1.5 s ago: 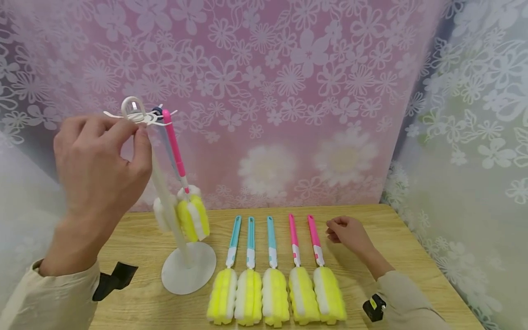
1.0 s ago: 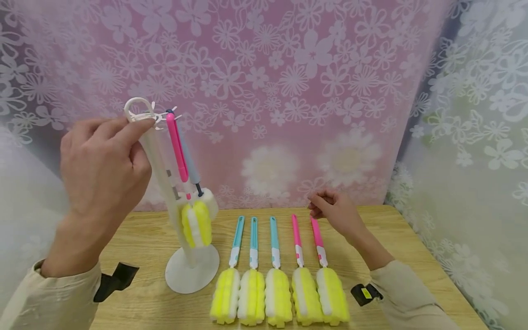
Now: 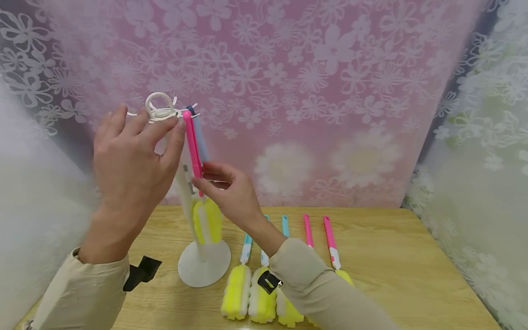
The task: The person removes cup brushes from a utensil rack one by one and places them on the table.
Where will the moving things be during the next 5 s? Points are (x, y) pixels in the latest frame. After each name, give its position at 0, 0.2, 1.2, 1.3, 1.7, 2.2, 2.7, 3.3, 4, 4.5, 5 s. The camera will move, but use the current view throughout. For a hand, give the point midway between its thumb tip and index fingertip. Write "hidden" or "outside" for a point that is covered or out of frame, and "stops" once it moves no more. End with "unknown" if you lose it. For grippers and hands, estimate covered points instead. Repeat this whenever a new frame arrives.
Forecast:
pink-handled yellow sponge brush: (200, 182) (200, 181) (233, 182) (251, 180) (341, 180) (386, 219) (380, 259) (373, 267) stops
left hand: (183, 120) (185, 120) (185, 121) (184, 121) (179, 121) (178, 124) (173, 124) (173, 124) (174, 123) (172, 126) (162, 131)
right hand: (204, 172) (203, 171) (237, 168) (253, 165) (339, 165) (382, 198) (372, 233) (365, 243) (362, 245) (365, 224) (325, 215)

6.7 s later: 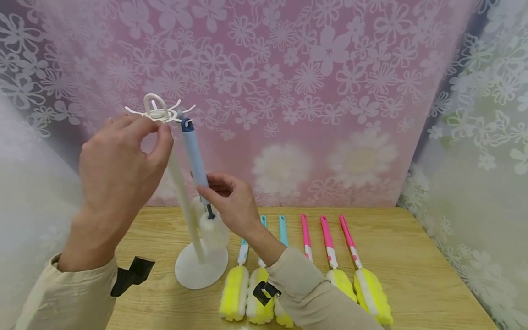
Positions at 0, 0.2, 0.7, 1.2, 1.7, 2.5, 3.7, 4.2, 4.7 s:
blue-handled white sponge brush: (201, 185) (206, 184) (305, 173) (400, 207) (400, 249) (390, 262) (391, 267) stops
left hand: (171, 125) (169, 126) (169, 128) (168, 128) (168, 127) (168, 129) (161, 130) (160, 128) (178, 127)
right hand: (207, 184) (211, 182) (303, 165) (402, 193) (395, 232) (384, 245) (385, 226) (325, 212) (246, 194)

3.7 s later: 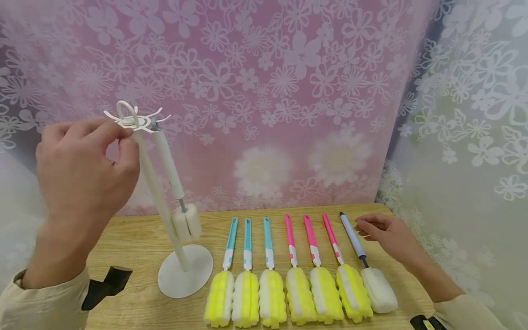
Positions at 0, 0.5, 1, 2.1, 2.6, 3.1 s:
white-handled white sponge brush: (176, 182) (176, 182) (176, 182) (172, 182) (175, 182) (199, 172)
left hand: (132, 136) (131, 134) (150, 132) (150, 132) unknown
right hand: (361, 222) (304, 211) (225, 197) (181, 186) (184, 189) (209, 180)

